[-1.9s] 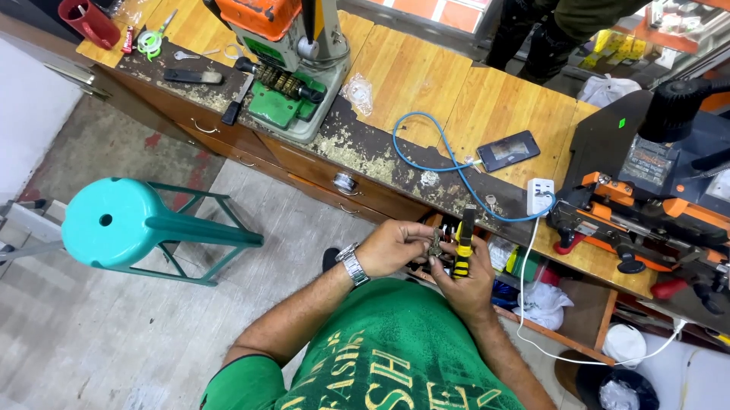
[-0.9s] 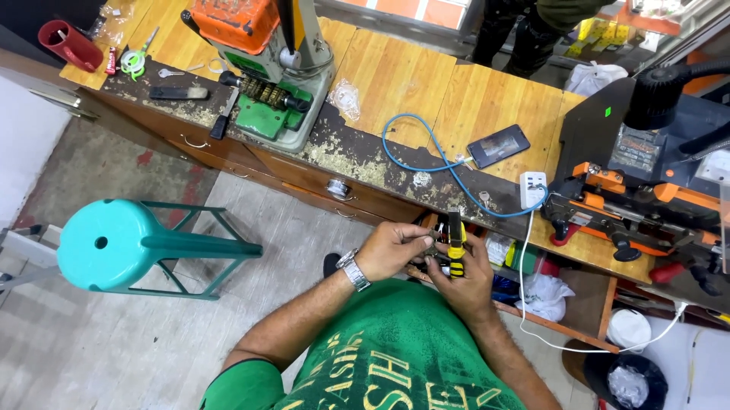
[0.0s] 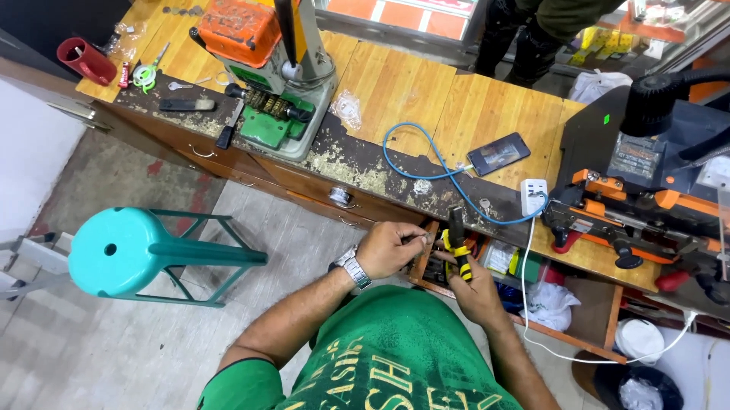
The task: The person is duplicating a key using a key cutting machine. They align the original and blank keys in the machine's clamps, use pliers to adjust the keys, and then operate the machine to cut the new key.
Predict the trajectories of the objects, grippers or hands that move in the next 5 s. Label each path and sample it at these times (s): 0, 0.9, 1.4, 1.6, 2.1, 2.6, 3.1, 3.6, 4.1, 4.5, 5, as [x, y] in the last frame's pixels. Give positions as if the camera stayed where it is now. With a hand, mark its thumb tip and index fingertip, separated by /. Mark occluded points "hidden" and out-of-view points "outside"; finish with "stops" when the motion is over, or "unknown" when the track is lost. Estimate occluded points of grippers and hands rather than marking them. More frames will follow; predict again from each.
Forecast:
yellow and black pliers: [459, 243] [452, 246] [445, 252] [445, 255] [452, 263] [468, 240] [445, 239] stops
key bunch with black strap: [424, 243] [427, 267] [422, 276] [423, 279] [427, 279] [433, 258] [431, 220] stops
left hand: [426, 243]/[430, 239] [428, 268]/[431, 266] [419, 277]/[425, 281] [420, 279]/[425, 284] [427, 280]/[430, 284] [432, 255]/[435, 256] [433, 221]/[436, 221] [429, 221]/[428, 223] [431, 219]/[429, 222] stops
right hand: [450, 278]/[436, 253] [433, 270]/[436, 258] [427, 281]/[432, 272] [428, 283]/[432, 276] [435, 282]/[438, 279] [452, 269]/[443, 257] [440, 272]/[428, 253] [436, 272]/[423, 258] [443, 275]/[427, 252] [441, 274]/[447, 245] [435, 271]/[432, 256]

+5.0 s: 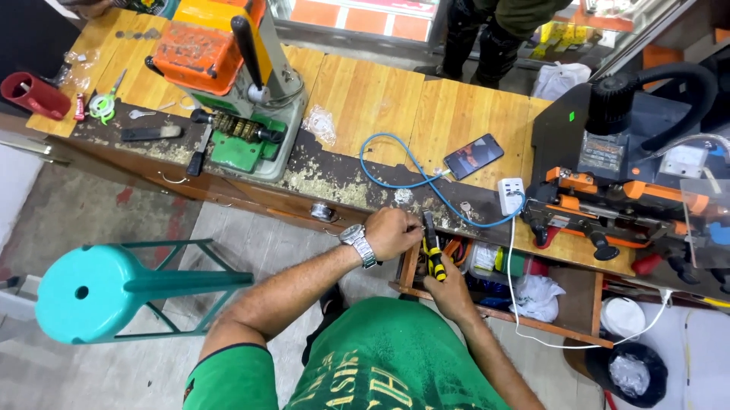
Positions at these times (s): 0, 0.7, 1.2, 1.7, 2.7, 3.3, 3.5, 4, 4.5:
yellow and black pliers: [432, 247] [430, 248] [438, 229] [409, 190] [403, 155] stops
key bunch with black strap: [419, 229] [418, 228] [400, 222] [361, 217] [356, 184] [341, 196] stops
small metal key: hidden hidden hidden hidden hidden [462, 261] [541, 295] hidden hidden
left hand: [420, 234]/[420, 234] [419, 235]/[421, 233] [402, 213]/[411, 211] [355, 187]/[361, 177] [359, 149]/[364, 141] [345, 135]/[335, 113] [393, 171]/[395, 166] [682, 264]/[676, 259] [701, 293]/[677, 294]
right hand: [427, 283]/[422, 268] [423, 278]/[419, 270] [428, 261]/[423, 251] [402, 220]/[405, 209] [371, 154]/[373, 155] [470, 268]/[468, 256] [551, 303]/[545, 290] outside [727, 128]/[723, 140]

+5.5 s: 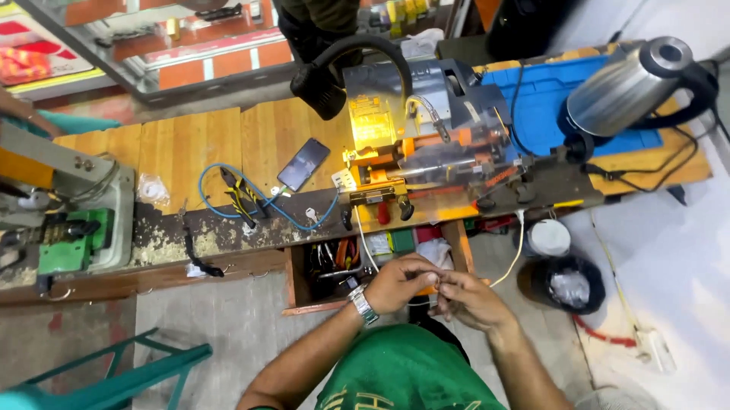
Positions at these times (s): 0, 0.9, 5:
small metal key: [438, 281] [431, 244] [421, 183]
left hand: [434, 276]/[440, 267] [405, 255]/[408, 247] [331, 333]/[330, 338]
right hand: [443, 287]/[440, 288] [436, 240]/[429, 241] [427, 187]/[421, 183]

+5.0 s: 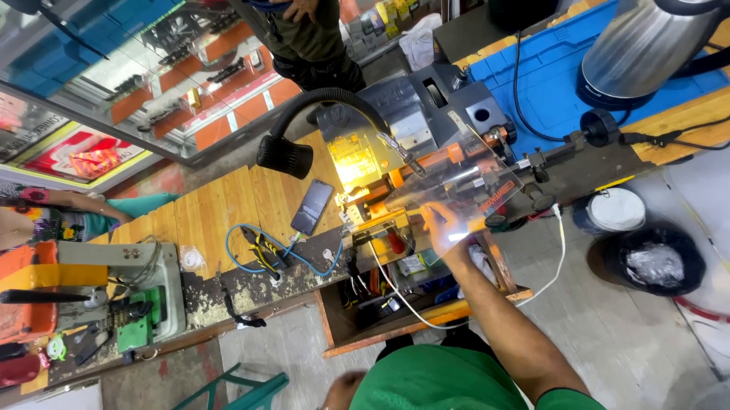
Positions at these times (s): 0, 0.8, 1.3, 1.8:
small metal key: [420, 208] [453, 281] [448, 280] [411, 210]
left hand: [365, 375]/[368, 376] [453, 278]/[450, 275] [442, 276]/[442, 273] [401, 334]/[403, 322]
right hand: [427, 211]/[421, 209] [457, 287]/[448, 289] [454, 283]/[447, 282] [419, 213]/[417, 209]

